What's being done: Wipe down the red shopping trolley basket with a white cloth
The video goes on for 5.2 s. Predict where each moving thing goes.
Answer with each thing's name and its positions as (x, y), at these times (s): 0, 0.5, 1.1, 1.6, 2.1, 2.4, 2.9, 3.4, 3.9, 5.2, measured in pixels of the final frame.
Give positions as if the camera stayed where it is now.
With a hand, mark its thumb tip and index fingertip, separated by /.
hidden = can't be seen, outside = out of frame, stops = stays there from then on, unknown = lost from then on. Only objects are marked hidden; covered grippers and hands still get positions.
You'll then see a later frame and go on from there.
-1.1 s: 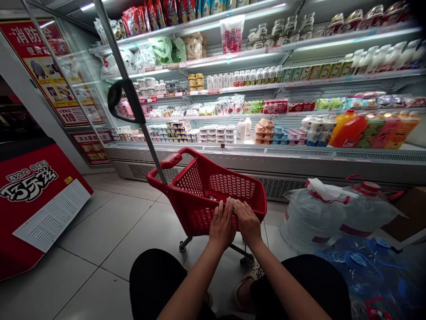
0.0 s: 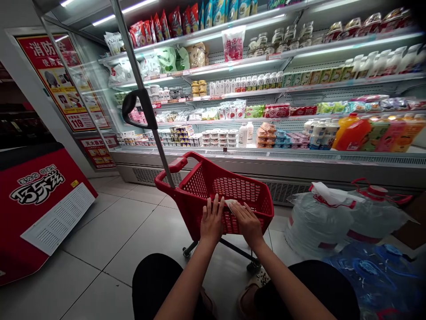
white cloth: (231, 204) (252, 208) (259, 210) (232, 204) (251, 201) (220, 201) (259, 203) (225, 205) (228, 203) (246, 204)
left hand: (219, 219)/(224, 198) (220, 220)/(225, 199) (219, 223)/(226, 201) (223, 221)/(227, 201) (210, 215)/(218, 196) (214, 217)/(215, 196) stops
right hand: (241, 217)/(229, 203) (260, 223)/(251, 208) (271, 225)/(261, 210) (237, 215)/(227, 201) (262, 209)/(252, 197) (230, 210)/(218, 199) (270, 213)/(259, 199) (236, 216)/(223, 205) (237, 214)/(225, 202) (259, 217)/(248, 203)

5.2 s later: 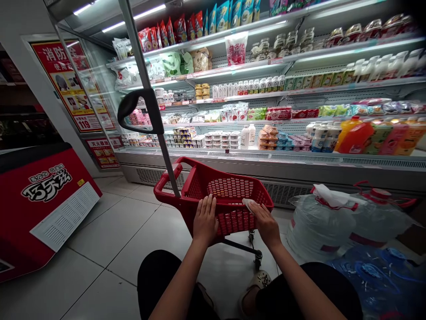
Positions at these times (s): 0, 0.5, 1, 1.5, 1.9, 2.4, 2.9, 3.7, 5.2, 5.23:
white cloth: (248, 204) (222, 204) (220, 201) (218, 200) (207, 204) (216, 201) (219, 201) (207, 200) (214, 204) (215, 204)
left hand: (216, 218)/(216, 198) (212, 217)/(215, 198) (202, 211)/(202, 194) (201, 211)/(201, 190) (202, 210)/(203, 192) (203, 211)/(203, 190) (201, 212)/(203, 190) (188, 215)/(194, 196) (209, 217)/(211, 197) (208, 217)/(211, 197)
right hand: (261, 217)/(249, 203) (233, 216)/(221, 203) (230, 213)/(217, 200) (230, 212)/(217, 200) (209, 209)/(198, 199) (225, 211)/(214, 199) (229, 209)/(218, 199) (219, 209)/(205, 200) (223, 213)/(210, 201) (226, 214)/(213, 201)

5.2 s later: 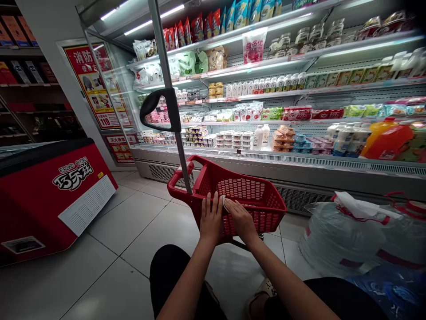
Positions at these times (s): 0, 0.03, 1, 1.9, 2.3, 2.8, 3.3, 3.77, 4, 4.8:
red shopping trolley: (229, 198) (229, 198) (225, 197) (225, 198) (222, 198) (217, 197) (213, 194) (211, 193) stops
white cloth: (225, 204) (226, 204) (246, 205) (240, 206) (267, 213) (239, 207) (246, 214) (237, 215) (244, 217) (236, 216)
left hand: (219, 216)/(223, 196) (219, 216)/(223, 196) (221, 215)/(229, 198) (231, 221)/(238, 201) (225, 220)/(235, 202) (221, 220)/(227, 203) (218, 220)/(222, 198) (225, 229)/(232, 208) (223, 230)/(231, 209) (225, 227)/(229, 202)
right hand: (234, 213)/(222, 200) (237, 214)/(224, 200) (256, 217)/(243, 204) (249, 218)/(238, 204) (280, 224)/(269, 210) (252, 218)/(241, 208) (259, 226)/(247, 214) (249, 227)/(237, 216) (256, 224)/(244, 217) (246, 226)/(235, 218)

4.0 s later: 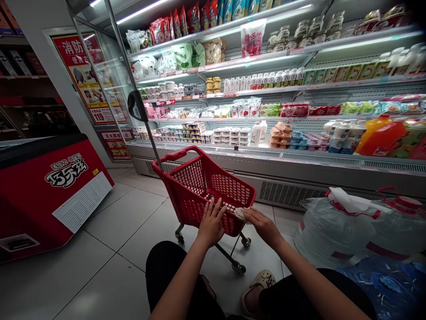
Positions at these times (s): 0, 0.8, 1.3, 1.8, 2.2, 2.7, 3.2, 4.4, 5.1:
red shopping trolley: (206, 190) (207, 187) (210, 190) (211, 187) (214, 186) stops
white cloth: (240, 213) (232, 213) (246, 209) (225, 216) (246, 205) (242, 209) (237, 213) (234, 201) (235, 197)
left hand: (219, 227)/(227, 206) (221, 224)/(225, 199) (220, 227)/(228, 208) (222, 229)/(223, 205) (223, 227)/(223, 205) (220, 238)/(226, 212) (213, 234)/(217, 216) (216, 234)/(222, 210) (220, 233)/(225, 210)
right hand: (252, 220)/(240, 214) (241, 222)/(231, 214) (255, 211)/(246, 208) (234, 224)/(222, 215) (258, 215)/(245, 204) (253, 214)/(240, 208) (251, 217)/(238, 211) (242, 206)/(231, 202) (243, 202)/(232, 199)

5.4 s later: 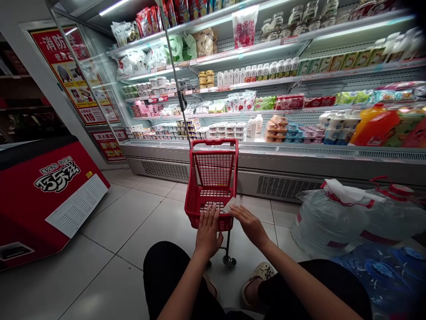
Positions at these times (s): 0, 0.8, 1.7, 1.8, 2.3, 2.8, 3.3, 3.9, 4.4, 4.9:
red shopping trolley: (212, 185) (214, 186) (216, 189) (218, 190) (228, 188) stops
white cloth: (230, 206) (232, 195) (231, 211) (232, 212) (235, 198) (219, 207) (216, 206) (225, 197) (241, 185) (224, 196)
left hand: (217, 232)/(220, 209) (213, 229)/(218, 210) (212, 232)/(215, 217) (212, 231)/(214, 216) (211, 223)/(211, 207) (217, 224)/(212, 207) (213, 223)/(207, 206) (211, 223)/(204, 205) (205, 221)/(197, 203) (219, 219)/(214, 201)
right hand: (239, 218)/(227, 211) (235, 201)/(227, 200) (228, 221)/(224, 223) (228, 222)/(224, 223) (245, 206)/(233, 199) (229, 212)/(217, 206) (224, 216)/(212, 208) (233, 208)/(221, 200) (249, 191)/(239, 185) (233, 209)/(222, 200)

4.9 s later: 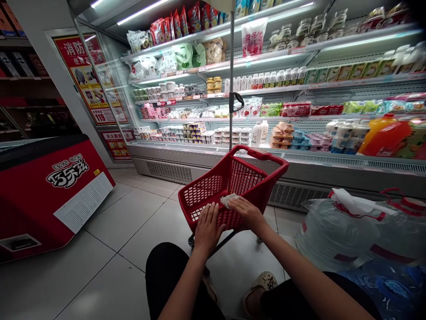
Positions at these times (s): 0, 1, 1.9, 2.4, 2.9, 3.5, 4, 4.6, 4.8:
red shopping trolley: (232, 193) (240, 197) (244, 197) stops
white cloth: (229, 200) (250, 196) (269, 190) (271, 190) (258, 193) (251, 197) (260, 192) (259, 191) (237, 200)
left hand: (223, 223)/(219, 204) (226, 221)/(227, 204) (248, 221)/(245, 200) (251, 218)/(248, 198) (252, 218)/(248, 198) (249, 217)/(248, 197) (238, 221)/(237, 201) (225, 221)/(224, 202) (226, 220)/(224, 202)
right hand: (237, 213)/(227, 204) (258, 208)/(246, 199) (282, 200)/(268, 192) (284, 199)/(270, 192) (268, 205)/(256, 196) (257, 209)/(245, 199) (268, 204)/(255, 193) (266, 202)/(255, 194) (244, 210)/(233, 201)

